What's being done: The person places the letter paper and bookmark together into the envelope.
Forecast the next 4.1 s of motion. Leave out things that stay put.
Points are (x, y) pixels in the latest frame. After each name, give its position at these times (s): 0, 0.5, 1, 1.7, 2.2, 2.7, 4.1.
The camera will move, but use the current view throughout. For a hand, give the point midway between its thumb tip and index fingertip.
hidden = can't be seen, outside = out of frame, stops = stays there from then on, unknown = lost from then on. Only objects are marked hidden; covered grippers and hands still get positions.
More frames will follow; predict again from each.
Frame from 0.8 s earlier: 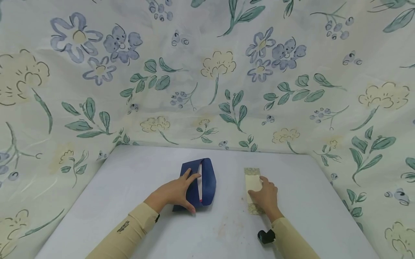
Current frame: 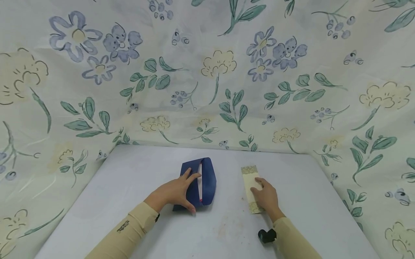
cream folded letter paper with patterned ends: (252, 189) (250, 188) (251, 187) (249, 185) (248, 184) (247, 184) (243, 181)
right hand: (243, 182) (243, 181) (244, 180) (243, 177) (242, 177) (241, 176) (237, 173)

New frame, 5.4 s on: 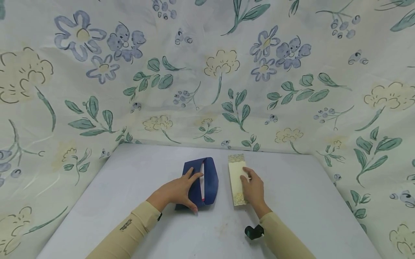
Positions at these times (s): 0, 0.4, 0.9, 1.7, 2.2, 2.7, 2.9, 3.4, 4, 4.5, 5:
cream folded letter paper with patterned ends: (238, 179) (235, 178) (230, 177) (224, 176) (220, 177) (218, 177) (217, 178) (215, 180) (215, 180) (214, 179) (212, 179)
right hand: (232, 171) (228, 169) (224, 168) (217, 168) (214, 168) (211, 169) (211, 170) (209, 172) (209, 172) (208, 172) (205, 173)

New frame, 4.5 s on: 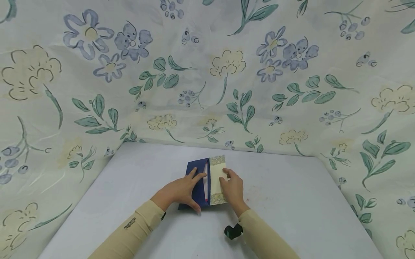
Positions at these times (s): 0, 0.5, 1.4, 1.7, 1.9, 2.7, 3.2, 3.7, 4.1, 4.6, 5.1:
cream folded letter paper with patterned ends: (218, 179) (215, 180) (215, 180) (213, 180) (213, 180) (211, 181) (211, 181) (208, 180) stops
right hand: (212, 172) (209, 173) (209, 174) (207, 173) (208, 172) (203, 174) (205, 173) (200, 173) (203, 173) (199, 175) (199, 175)

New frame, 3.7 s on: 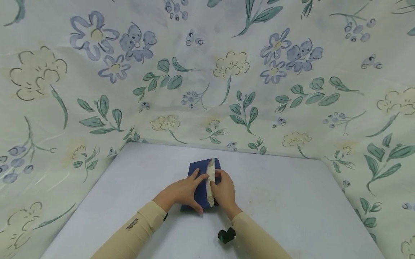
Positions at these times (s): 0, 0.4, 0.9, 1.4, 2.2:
right hand: (203, 174) (206, 174) (202, 176) (202, 176) (212, 175)

